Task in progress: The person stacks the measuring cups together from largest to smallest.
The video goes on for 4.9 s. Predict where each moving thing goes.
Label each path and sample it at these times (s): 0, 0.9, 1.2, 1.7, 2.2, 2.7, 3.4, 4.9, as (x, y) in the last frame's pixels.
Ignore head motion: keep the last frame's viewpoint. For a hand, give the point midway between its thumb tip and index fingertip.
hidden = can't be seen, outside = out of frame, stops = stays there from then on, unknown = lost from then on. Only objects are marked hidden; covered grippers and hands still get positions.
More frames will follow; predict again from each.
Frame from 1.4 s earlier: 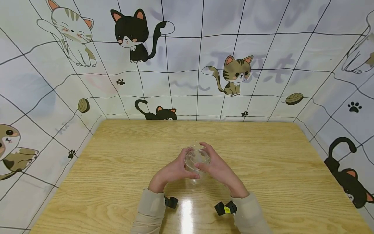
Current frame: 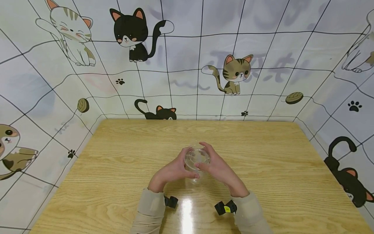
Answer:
right hand: (199, 153) (200, 153) (200, 153) (200, 153) (203, 152) (207, 158) (208, 159) (203, 161)

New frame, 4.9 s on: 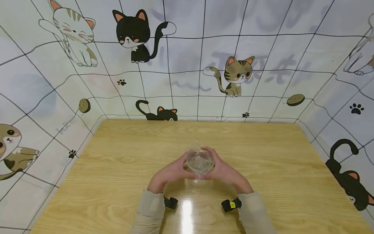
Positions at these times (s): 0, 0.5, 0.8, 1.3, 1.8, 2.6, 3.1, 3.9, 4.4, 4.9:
large clear measuring cup: (200, 164) (201, 164) (204, 163) (207, 162) (209, 162) (210, 160) stops
medium clear measuring cup: (200, 161) (202, 161) (205, 161) (208, 159) (210, 159) (210, 158) stops
left hand: (199, 162) (198, 166) (194, 161) (191, 153) (195, 149) (198, 146) (198, 149) (195, 151) (193, 150) (191, 151)
right hand: (204, 162) (207, 162) (209, 161) (212, 160) (214, 159) (215, 158) unknown

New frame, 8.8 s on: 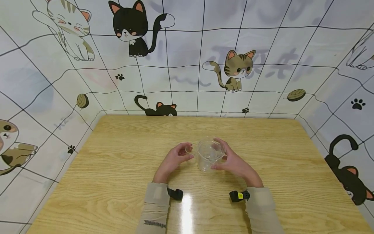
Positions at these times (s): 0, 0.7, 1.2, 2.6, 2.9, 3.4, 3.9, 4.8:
small clear measuring cup: (191, 151) (188, 147) (187, 144) (185, 136) (186, 138) (184, 139) (187, 139) (193, 141)
left hand: (194, 150) (192, 147) (191, 144) (188, 137) (190, 138) (191, 137) (192, 137) (197, 139)

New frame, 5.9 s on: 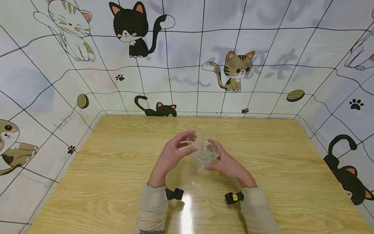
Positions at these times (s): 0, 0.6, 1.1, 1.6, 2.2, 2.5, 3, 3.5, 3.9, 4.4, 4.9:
small clear measuring cup: (195, 142) (197, 142) (199, 144) (199, 144) (200, 144) (201, 145) (201, 147) stops
left hand: (197, 140) (199, 141) (201, 142) (201, 143) (202, 142) (203, 144) (204, 145) stops

